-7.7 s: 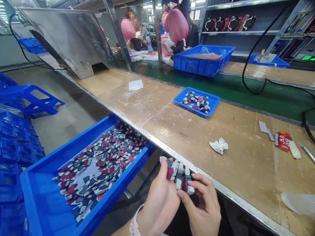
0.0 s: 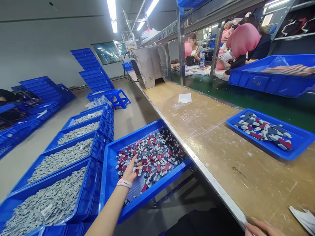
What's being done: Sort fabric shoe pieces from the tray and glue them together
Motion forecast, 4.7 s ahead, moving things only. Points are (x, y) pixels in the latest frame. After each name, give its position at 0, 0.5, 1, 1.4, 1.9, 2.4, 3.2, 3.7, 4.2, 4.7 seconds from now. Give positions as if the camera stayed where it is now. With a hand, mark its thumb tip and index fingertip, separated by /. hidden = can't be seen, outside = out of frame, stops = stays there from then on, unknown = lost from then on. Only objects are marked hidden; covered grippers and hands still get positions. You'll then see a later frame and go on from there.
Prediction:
bunch of navy, red and grey pieces: (136, 167) outside outside outside outside outside outside outside (194, 232) (141, 174)
left hand: (140, 152)/(143, 156) outside outside (240, 225)/outside (226, 215)/outside (231, 209)/outside (217, 206)/(225, 233) (205, 219)/outside (136, 160)/(135, 165) (125, 175)/(123, 175)

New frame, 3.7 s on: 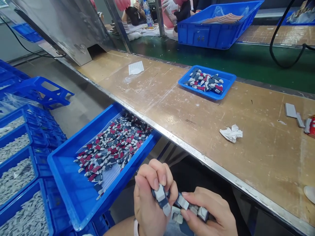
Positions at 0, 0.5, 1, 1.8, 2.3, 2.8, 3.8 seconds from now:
bunch of navy, red and grey pieces: (177, 203) (164, 182) (105, 166) hidden hidden hidden hidden
bunch of navy, red and grey pieces: hidden hidden hidden hidden hidden (66, 168) (157, 177)
left hand: (139, 174)/(160, 192) (95, 156)/(97, 162) (91, 176)/(89, 177) (96, 169)/(93, 164) (96, 167)/(93, 166) (71, 151)/(79, 157) (154, 168)/(169, 165)
right hand: (184, 211)/(182, 202) (159, 169)/(160, 172) (98, 170)/(101, 163) (144, 158)/(147, 158) (150, 158)/(153, 160) (149, 157)/(152, 161) (187, 168)/(174, 164)

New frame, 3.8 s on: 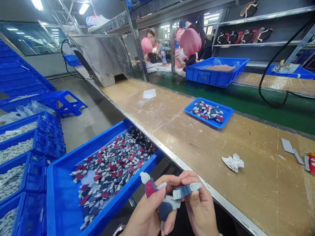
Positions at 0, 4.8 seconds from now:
left hand: (165, 185)/(178, 184) (124, 133)/(126, 134)
right hand: (194, 191)/(182, 184) (158, 168)/(159, 170)

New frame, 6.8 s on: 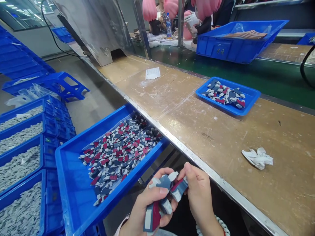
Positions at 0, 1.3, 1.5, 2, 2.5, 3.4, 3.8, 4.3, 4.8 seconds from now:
bunch of navy, red and grey pieces: (164, 193) (169, 203) (167, 197) (159, 193) (158, 203) (157, 200) (164, 202) (173, 196) (178, 196)
left hand: (167, 188)/(171, 174) (172, 209)/(174, 190) (162, 188)/(165, 176) (164, 179)/(164, 169) (153, 185)/(159, 173) (150, 165)/(160, 170) (149, 170)/(161, 170) (154, 182)/(161, 163) (137, 159)/(157, 170)
right hand: (185, 163)/(179, 184) (181, 181)/(175, 184) (189, 171)/(181, 175) (168, 202)/(163, 195) (175, 206)/(171, 199) (148, 229)/(157, 198) (168, 196)/(162, 192) (183, 184)/(169, 203) (185, 182)/(175, 195)

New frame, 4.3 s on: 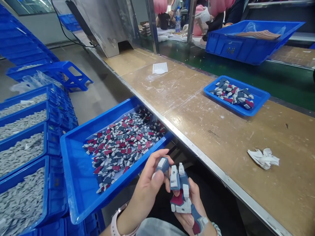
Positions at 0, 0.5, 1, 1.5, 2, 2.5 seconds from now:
bunch of navy, red and grey pieces: (180, 187) (183, 188) (184, 187) (141, 150) (163, 166) (188, 180)
left hand: (165, 171)/(169, 155) (146, 149)/(164, 161) (147, 152)/(163, 157) (130, 133)/(141, 140) (142, 106)/(144, 107) (168, 181)/(169, 159)
right hand: (188, 177)/(174, 193) (190, 175)/(179, 187) (189, 174)/(179, 183) (139, 157)/(139, 147) (161, 146)/(158, 151) (195, 156)/(181, 153)

